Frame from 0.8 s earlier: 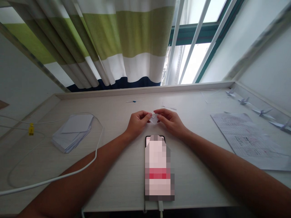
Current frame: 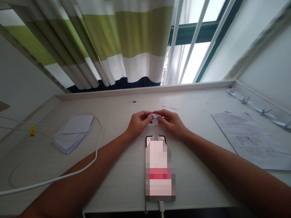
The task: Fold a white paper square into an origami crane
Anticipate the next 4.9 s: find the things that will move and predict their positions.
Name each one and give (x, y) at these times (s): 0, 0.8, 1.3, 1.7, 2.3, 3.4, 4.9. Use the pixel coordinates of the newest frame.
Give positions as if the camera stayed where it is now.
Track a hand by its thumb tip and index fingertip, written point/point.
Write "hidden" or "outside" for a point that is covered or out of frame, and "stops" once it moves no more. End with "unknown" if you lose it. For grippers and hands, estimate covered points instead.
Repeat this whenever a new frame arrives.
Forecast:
right hand: (157, 117)/(152, 113) (157, 117)/(157, 113) (154, 124)/(150, 119) (157, 121)/(152, 119) (157, 121)/(155, 121) (158, 119)/(157, 120) (153, 129)/(151, 118)

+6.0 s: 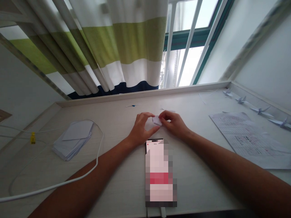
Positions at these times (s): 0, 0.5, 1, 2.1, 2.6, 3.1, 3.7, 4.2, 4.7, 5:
left hand: (157, 127)/(155, 117) (155, 127)/(154, 125) (152, 125)/(152, 123) (151, 124)/(154, 125) (150, 124)/(155, 124) (150, 125)/(154, 125) (150, 124)/(156, 123) (151, 124)/(154, 125) (151, 124)/(154, 123) (150, 125)/(155, 119)
right hand: (161, 118)/(160, 120) (159, 123)/(156, 125) (160, 125)/(156, 124) (160, 122)/(159, 123) (159, 125)/(153, 124) (160, 125)/(155, 124) (161, 122)/(160, 124) (160, 125)/(156, 124) (162, 123)/(161, 125) (160, 122)/(159, 120)

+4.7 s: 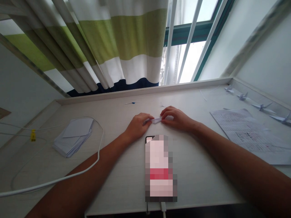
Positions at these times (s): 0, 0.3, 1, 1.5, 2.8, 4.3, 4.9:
left hand: (151, 121)/(155, 120) (150, 122)/(155, 116) (155, 124)/(153, 114) (160, 122)/(157, 118) (159, 121)/(158, 118) (157, 119)/(156, 121) (157, 118)/(155, 119)
right hand: (162, 120)/(162, 121) (161, 119)/(159, 117) (160, 116)/(158, 116) (156, 119)/(155, 117) (156, 115)/(156, 116) (158, 118)/(160, 122) (159, 121)/(154, 121)

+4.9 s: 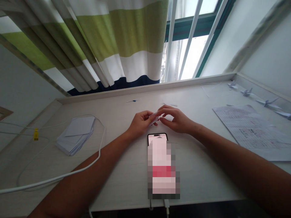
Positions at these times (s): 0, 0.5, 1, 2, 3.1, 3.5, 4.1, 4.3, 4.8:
small folded white origami paper: (154, 119) (155, 119) (156, 117) (154, 117) (155, 118) (155, 118) (155, 118) (156, 118) (151, 113)
left hand: (159, 116)/(157, 117) (160, 119)/(159, 119) (163, 123)/(161, 119) (162, 122)/(157, 115) (162, 120)/(157, 114) (163, 121)/(157, 113) (164, 122)/(157, 114) (163, 122)/(156, 114) (157, 111)/(153, 112)
right hand: (160, 118)/(155, 118) (157, 119)/(158, 113) (157, 115)/(158, 109) (155, 117)/(156, 114) (156, 114)/(157, 119) (156, 114)/(155, 117) (157, 113)/(157, 118) (157, 113)/(158, 117) (154, 116)/(152, 116)

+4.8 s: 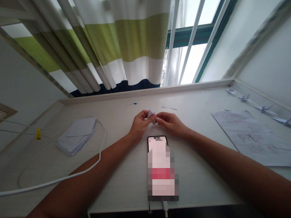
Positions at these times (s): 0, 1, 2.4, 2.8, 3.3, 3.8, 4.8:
small folded white origami paper: (151, 116) (154, 117) (158, 115) (159, 114) (160, 115) (158, 117) (162, 122)
left hand: (157, 114)/(153, 115) (153, 112)/(151, 113) (154, 113)/(155, 118) (157, 118)/(154, 114) (156, 116)/(153, 116) (154, 113)/(156, 119) (160, 122)/(158, 125)
right hand: (154, 119)/(152, 119) (155, 116)/(155, 119) (161, 111)/(162, 115) (162, 110)/(163, 114) (162, 110)/(163, 114) (161, 112)/(162, 116) (159, 117)/(159, 120)

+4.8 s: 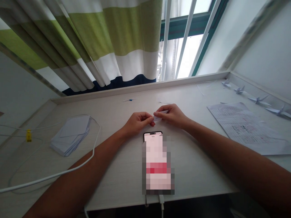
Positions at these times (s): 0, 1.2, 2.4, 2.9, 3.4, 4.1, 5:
small folded white origami paper: (158, 117) (158, 118) (158, 112) (157, 110) (157, 112) stops
right hand: (154, 113)/(155, 116) (155, 113)/(156, 116) (154, 113)/(156, 113) (157, 107)/(157, 112) (156, 109)/(157, 111) stops

